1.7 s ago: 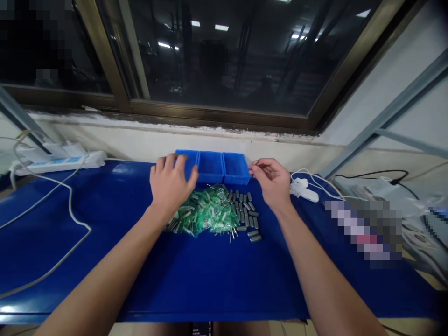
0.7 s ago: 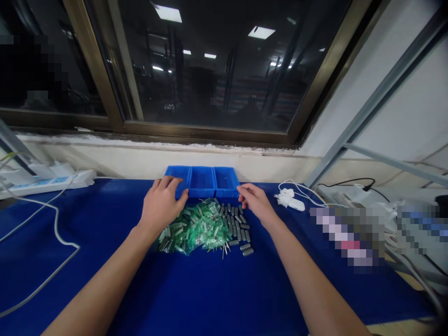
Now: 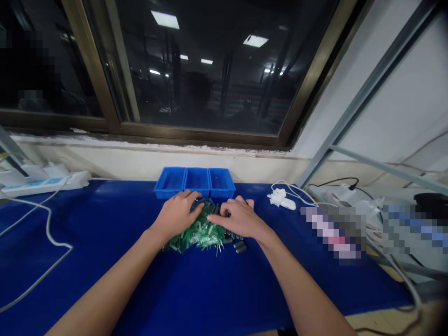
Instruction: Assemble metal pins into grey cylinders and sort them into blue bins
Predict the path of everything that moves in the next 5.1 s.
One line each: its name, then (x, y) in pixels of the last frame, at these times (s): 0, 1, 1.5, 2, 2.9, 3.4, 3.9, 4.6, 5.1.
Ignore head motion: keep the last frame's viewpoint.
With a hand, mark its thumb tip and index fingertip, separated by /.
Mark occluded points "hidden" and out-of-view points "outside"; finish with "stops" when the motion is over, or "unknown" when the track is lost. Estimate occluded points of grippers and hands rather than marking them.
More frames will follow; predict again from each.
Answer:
small green plastic bag of parts: hidden hidden (218, 200) (210, 195) (190, 181) (174, 179) (174, 179) (174, 179) hidden
small green plastic bag of parts: hidden hidden hidden hidden hidden hidden (202, 205) (195, 195) (184, 183)
left hand: (201, 202)/(200, 197) (207, 201)/(203, 199) (213, 205)/(210, 192) (210, 203)/(205, 206) (189, 184)/(190, 182) (171, 183)/(174, 176) (191, 199)/(191, 194) (196, 200)/(194, 197) (181, 188)/(177, 188)
right hand: (207, 215)/(226, 222) (219, 221)/(225, 230) (223, 194)/(225, 200) (212, 204)/(215, 204) (212, 200)/(210, 196) (208, 207)/(209, 206) (211, 205)/(204, 198) (200, 204)/(200, 200) (202, 201)/(202, 201)

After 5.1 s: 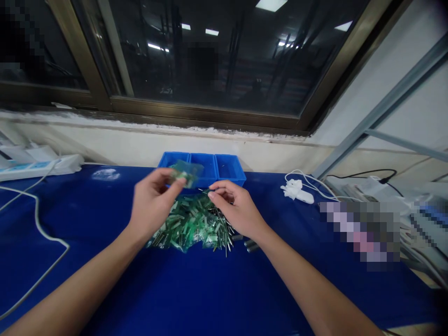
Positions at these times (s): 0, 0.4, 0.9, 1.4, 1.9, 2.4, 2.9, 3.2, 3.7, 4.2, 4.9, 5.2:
small green plastic bag of parts: (186, 173) (176, 168) (176, 168) (176, 168) (176, 168) (176, 168) (176, 168) hidden hidden hidden hidden hidden
small green plastic bag of parts: hidden hidden (207, 216) (208, 197) (203, 185) (201, 189) (202, 191) (180, 170) (177, 176) stops
small green plastic bag of parts: hidden hidden hidden hidden hidden hidden hidden hidden hidden (181, 229) (196, 206) (198, 195)
left hand: (183, 179)/(178, 179) (160, 177)/(167, 169) (170, 176)/(177, 175) (205, 201)/(202, 197) (206, 194)/(199, 194) (209, 198)/(198, 200) (209, 202)/(199, 201) (177, 176)/(177, 170) (184, 185)/(179, 174) (184, 184)/(177, 171) (197, 200)/(201, 195) (205, 203)/(193, 204)
right hand: (208, 195)/(208, 194) (203, 217)/(205, 204) (208, 207)/(202, 206) (213, 192)/(210, 190) (204, 196)/(207, 183) (203, 198)/(204, 195) (208, 195)/(206, 195) (201, 203)/(199, 192) (192, 233)/(187, 229) (192, 235)/(175, 234) (201, 200)/(192, 197) (201, 198)/(199, 193)

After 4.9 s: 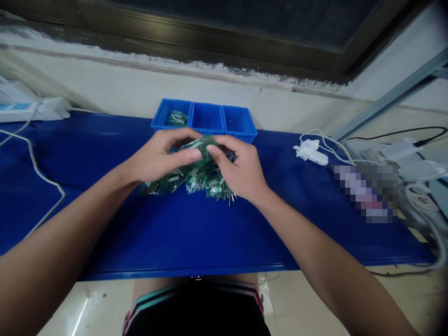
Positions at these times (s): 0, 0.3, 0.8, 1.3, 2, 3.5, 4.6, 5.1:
small green plastic bag of parts: (200, 149) (202, 139) (199, 140) (198, 128) (178, 116) stops
small green plastic bag of parts: hidden hidden hidden hidden (196, 177) (196, 177) (202, 157) (200, 154)
left hand: (202, 142)/(205, 144) (210, 151)/(197, 153) (208, 149)/(198, 150) (200, 134)/(191, 135) (186, 141)/(180, 117) (190, 141)/(180, 112) (204, 149)/(202, 151) (208, 163)/(198, 166)
right hand: (206, 144)/(196, 143) (206, 143)/(203, 140) (206, 145)/(205, 143) (207, 145)/(206, 135) (195, 180)/(194, 170) (207, 165)/(206, 171) (215, 141)/(211, 140) (206, 147)/(208, 152)

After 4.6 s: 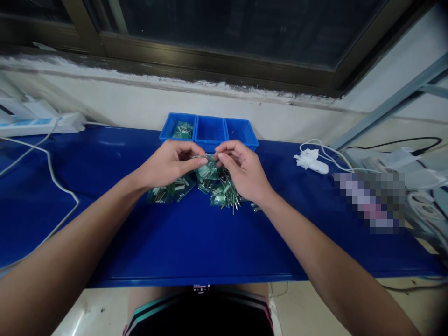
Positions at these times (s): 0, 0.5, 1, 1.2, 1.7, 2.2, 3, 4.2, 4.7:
small green plastic bag of parts: (207, 169) (205, 167) (183, 127) (183, 127) (183, 127) (183, 127) (183, 127) hidden hidden
small green plastic bag of parts: hidden hidden (206, 178) (206, 178) (206, 178) (205, 175) (209, 154) (214, 151) (214, 152)
left hand: (209, 162)/(206, 163) (213, 175)/(203, 177) (182, 148)/(179, 130) (184, 148)/(182, 131) (190, 149)/(190, 138) (201, 153)/(201, 142) (213, 161)/(205, 162) (200, 149)/(207, 144) (217, 156)/(209, 146)
right hand: (218, 154)/(215, 154) (211, 160)/(212, 164) (225, 153)/(222, 153) (204, 188)/(203, 179) (200, 186)/(201, 172) (201, 181)/(206, 168) (214, 158)/(214, 143) (225, 145)/(215, 141) (212, 155)/(218, 140)

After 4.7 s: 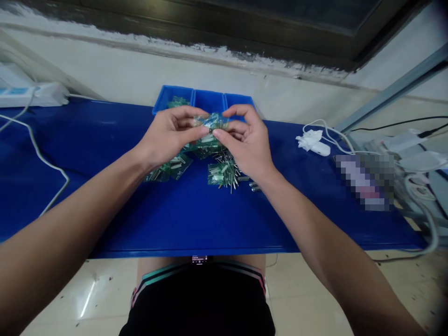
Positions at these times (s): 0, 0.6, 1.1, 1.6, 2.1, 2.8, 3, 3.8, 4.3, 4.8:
small green plastic bag of parts: (212, 126) (179, 96) (176, 101) (176, 101) (176, 101) (176, 101) (176, 101) hidden hidden hidden
small green plastic bag of parts: (216, 174) (216, 174) (219, 167) (213, 143) (203, 124) (203, 127) (204, 126) (175, 102) stops
left hand: (216, 129)/(207, 120) (169, 95)/(168, 90) (189, 128)/(181, 107) (204, 135)/(206, 127) (207, 127)/(201, 130) (208, 127)/(199, 140) (203, 121)/(192, 142) (191, 114)/(184, 102) (198, 124)/(190, 103) (190, 113)/(185, 106)
right hand: (210, 129)/(217, 113) (209, 176)/(208, 162) (210, 175)/(208, 170) (215, 139)/(209, 142) (206, 139)/(207, 132) (210, 134)/(212, 137) (208, 133)/(210, 137) (195, 171)/(194, 152) (198, 167)/(199, 163) (202, 165)/(199, 158)

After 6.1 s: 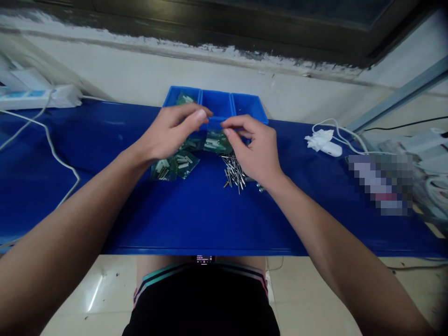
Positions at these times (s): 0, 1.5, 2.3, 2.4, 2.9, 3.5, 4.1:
small green plastic bag of parts: (216, 139) (188, 104) (186, 100) (186, 100) (186, 100) (186, 100) hidden
small green plastic bag of parts: (186, 163) (186, 163) (186, 163) (186, 163) (189, 171) (222, 136) (172, 88)
left hand: (211, 117)/(211, 117) (190, 127)/(189, 102) (187, 122)/(182, 106) (184, 116)/(181, 105) (191, 112)/(191, 111) (221, 141)/(213, 141) (182, 97)/(174, 97)

